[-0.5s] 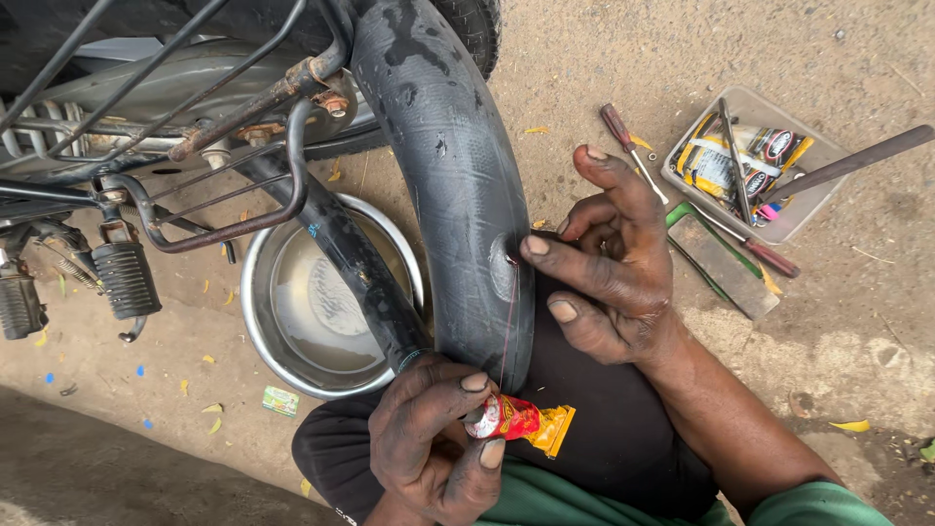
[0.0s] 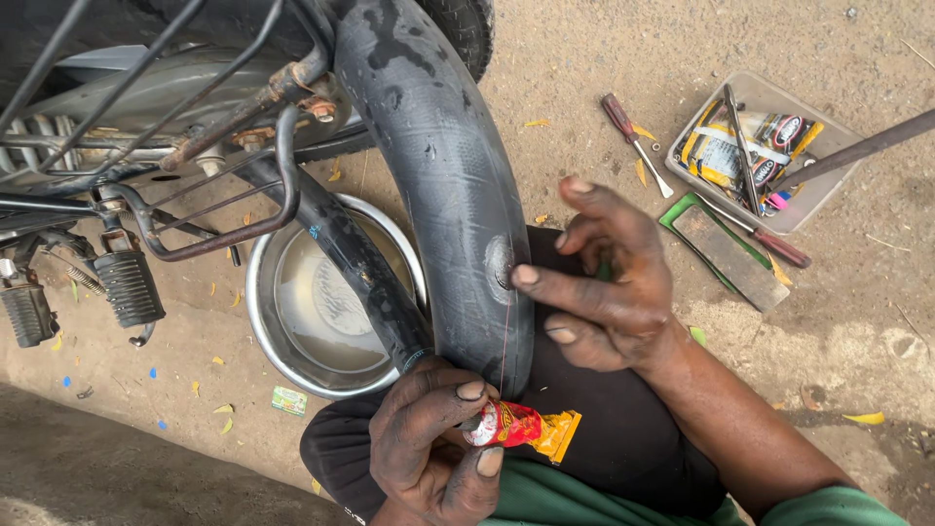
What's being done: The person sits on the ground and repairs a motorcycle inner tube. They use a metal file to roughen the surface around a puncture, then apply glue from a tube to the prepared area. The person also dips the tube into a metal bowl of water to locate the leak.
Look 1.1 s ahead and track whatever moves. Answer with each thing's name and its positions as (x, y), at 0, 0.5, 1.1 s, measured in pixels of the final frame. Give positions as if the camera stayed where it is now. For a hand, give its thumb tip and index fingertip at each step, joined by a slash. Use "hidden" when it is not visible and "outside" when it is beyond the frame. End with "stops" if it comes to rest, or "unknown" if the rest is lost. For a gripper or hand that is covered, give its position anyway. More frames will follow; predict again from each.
left hand: (496, 446)/(473, 384) (500, 450)/(476, 392) (501, 469)/(466, 416)
right hand: (551, 324)/(526, 272) (536, 332)/(528, 258) (604, 359)/(571, 274)

